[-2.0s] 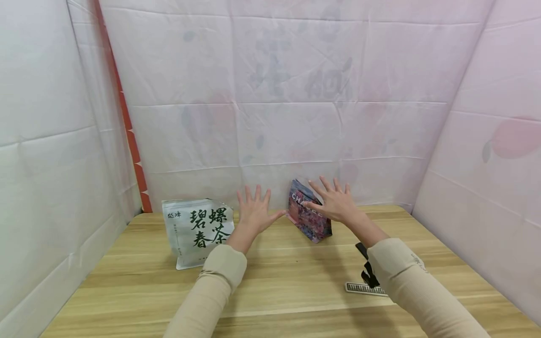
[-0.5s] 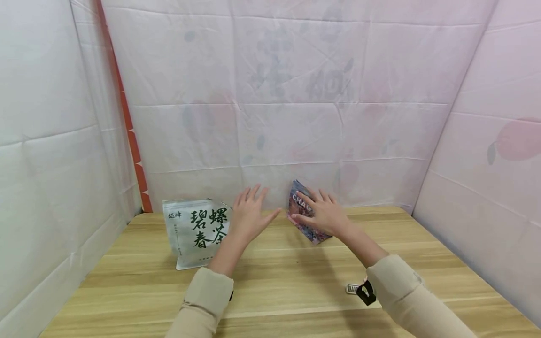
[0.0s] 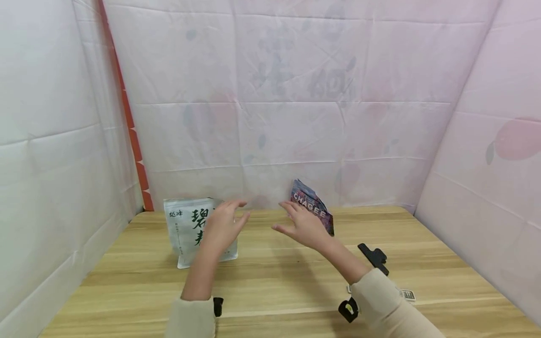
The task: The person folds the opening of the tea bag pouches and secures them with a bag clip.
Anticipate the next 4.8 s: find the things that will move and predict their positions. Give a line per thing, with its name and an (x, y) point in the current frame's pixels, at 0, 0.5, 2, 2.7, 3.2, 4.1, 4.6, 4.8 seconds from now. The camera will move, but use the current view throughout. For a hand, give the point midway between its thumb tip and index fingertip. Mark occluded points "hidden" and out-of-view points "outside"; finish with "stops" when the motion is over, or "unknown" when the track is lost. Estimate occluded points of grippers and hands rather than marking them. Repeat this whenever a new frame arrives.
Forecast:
white tea pouch with green characters: (198, 233) (198, 233) (205, 233) (211, 234) stops
left hand: (256, 211) (221, 231) (186, 230) (196, 229) (200, 229) (189, 202) (240, 198) (244, 206)
right hand: (284, 217) (258, 229) (243, 240) (250, 242) (254, 243) (263, 220) (248, 217) (246, 220)

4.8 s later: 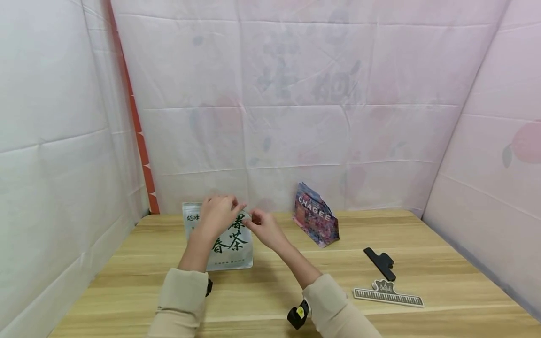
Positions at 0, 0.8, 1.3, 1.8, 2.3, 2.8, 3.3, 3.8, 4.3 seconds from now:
left hand: (248, 209) (246, 211) (245, 214) (242, 217) (240, 216) (240, 214) stops

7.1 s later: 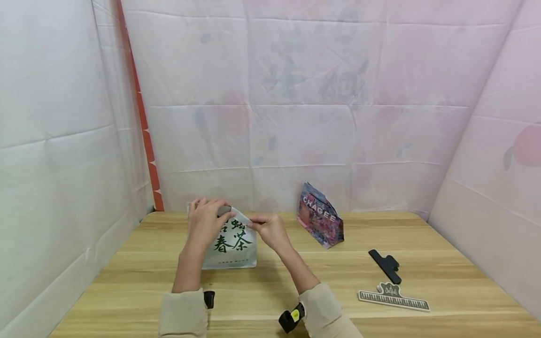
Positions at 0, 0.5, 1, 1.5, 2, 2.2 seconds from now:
right hand: (253, 225) (249, 223) (249, 222) (250, 221) (261, 212) (264, 212)

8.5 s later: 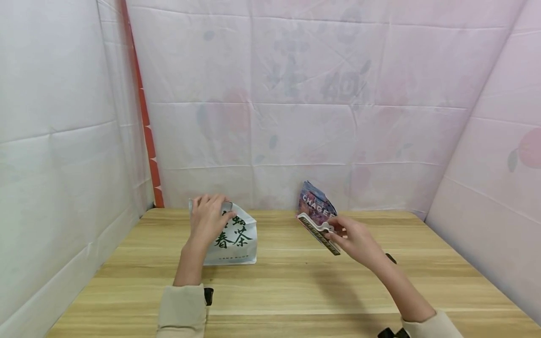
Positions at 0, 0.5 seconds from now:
piano-key bag clip: (320, 233) (311, 226)

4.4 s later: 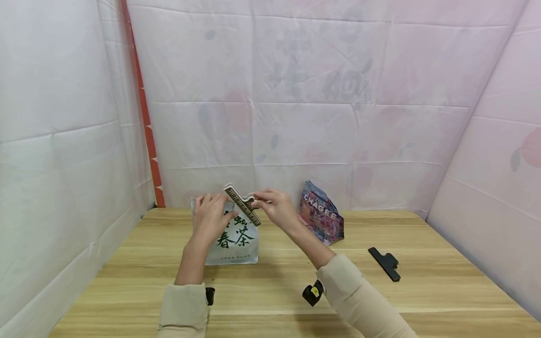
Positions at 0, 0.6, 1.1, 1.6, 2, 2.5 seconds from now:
left hand: (241, 210) (234, 206) (220, 207) (220, 209) (220, 209) (217, 202)
right hand: (259, 201) (256, 202) (255, 202) (248, 204) (248, 206) (263, 201)

